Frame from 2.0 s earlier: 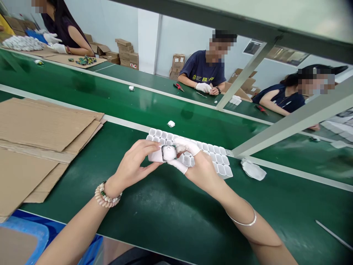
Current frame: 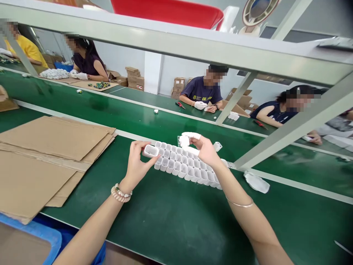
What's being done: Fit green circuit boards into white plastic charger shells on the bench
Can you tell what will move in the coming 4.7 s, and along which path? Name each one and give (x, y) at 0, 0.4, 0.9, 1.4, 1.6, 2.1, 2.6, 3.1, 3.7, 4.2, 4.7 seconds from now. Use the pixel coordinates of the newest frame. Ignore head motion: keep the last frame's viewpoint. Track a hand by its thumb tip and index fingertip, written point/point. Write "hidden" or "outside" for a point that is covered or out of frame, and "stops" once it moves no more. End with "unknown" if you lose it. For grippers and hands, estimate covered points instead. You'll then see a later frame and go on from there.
white plastic charger shell: (151, 151) (170, 163) (169, 161) (166, 161) (163, 161) (162, 161) (161, 161) (173, 164) (207, 156) (216, 142) (289, 162)
green circuit board with white top: (184, 141) (174, 165) (169, 168) (167, 168) (167, 168) (166, 168) (161, 165) (160, 170) (178, 150) hidden hidden
left hand: (158, 155)/(151, 146) (160, 164)/(159, 158) (161, 165)/(161, 154) (162, 165)/(162, 154) (162, 166)/(162, 154) (162, 166)/(162, 154) (157, 167)/(158, 153) (161, 167)/(157, 152) (164, 163)/(155, 139) (167, 164)/(160, 141) (169, 166)/(159, 143)
right hand: (182, 150)/(183, 136) (172, 176)/(173, 156) (169, 178)/(170, 159) (169, 178)/(168, 158) (168, 176)/(169, 159) (169, 176)/(168, 166) (160, 187)/(166, 159) (149, 197)/(161, 163) (170, 153)/(172, 142) (202, 143)/(201, 134) (255, 193)/(253, 185)

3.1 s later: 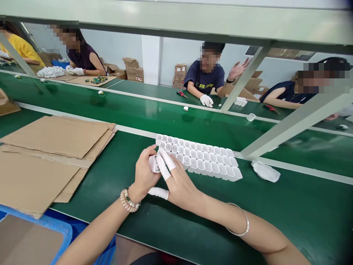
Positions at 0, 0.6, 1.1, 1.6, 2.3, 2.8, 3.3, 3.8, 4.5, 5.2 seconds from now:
white plastic charger shell: (155, 163) (206, 149) (219, 131) (307, 149) stops
green circuit board with white top: (157, 165) (172, 142) hidden hidden hidden hidden hidden hidden hidden hidden
left hand: (160, 160)/(155, 146) (164, 156)/(152, 133) (167, 157)/(158, 134) (170, 159)/(158, 136) (168, 161)/(158, 137) (171, 159)/(157, 137) (169, 159)/(156, 137) (168, 159)/(154, 137) (171, 160)/(156, 138) (166, 158)/(154, 138)
right hand: (149, 191)/(159, 157) (170, 145)/(171, 134) (205, 133)/(203, 124) (263, 182)/(260, 174) (262, 181)/(261, 175) (262, 181)/(260, 173) (259, 180)/(258, 173) (260, 180)/(261, 173) (256, 181)/(257, 173) (256, 180)/(257, 172)

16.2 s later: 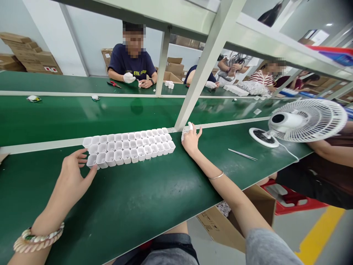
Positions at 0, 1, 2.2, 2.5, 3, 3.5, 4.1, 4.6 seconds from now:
right hand: (187, 137)/(184, 138) (182, 136)/(184, 137) (188, 145)/(190, 141) (187, 144)/(188, 138) (188, 144)/(192, 142) (189, 145)/(190, 141) (192, 143)/(193, 140) (191, 143)/(193, 137)

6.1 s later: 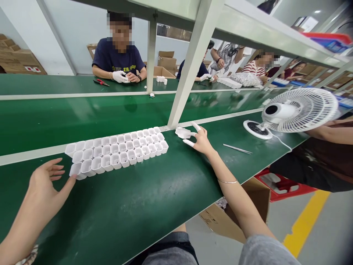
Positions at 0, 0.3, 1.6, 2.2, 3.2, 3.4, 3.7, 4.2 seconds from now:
left hand: (82, 174)/(60, 158) (81, 174)/(60, 158) (83, 173)/(60, 158) (80, 173)/(55, 158) (76, 173)/(53, 158) (79, 173)/(54, 158) stops

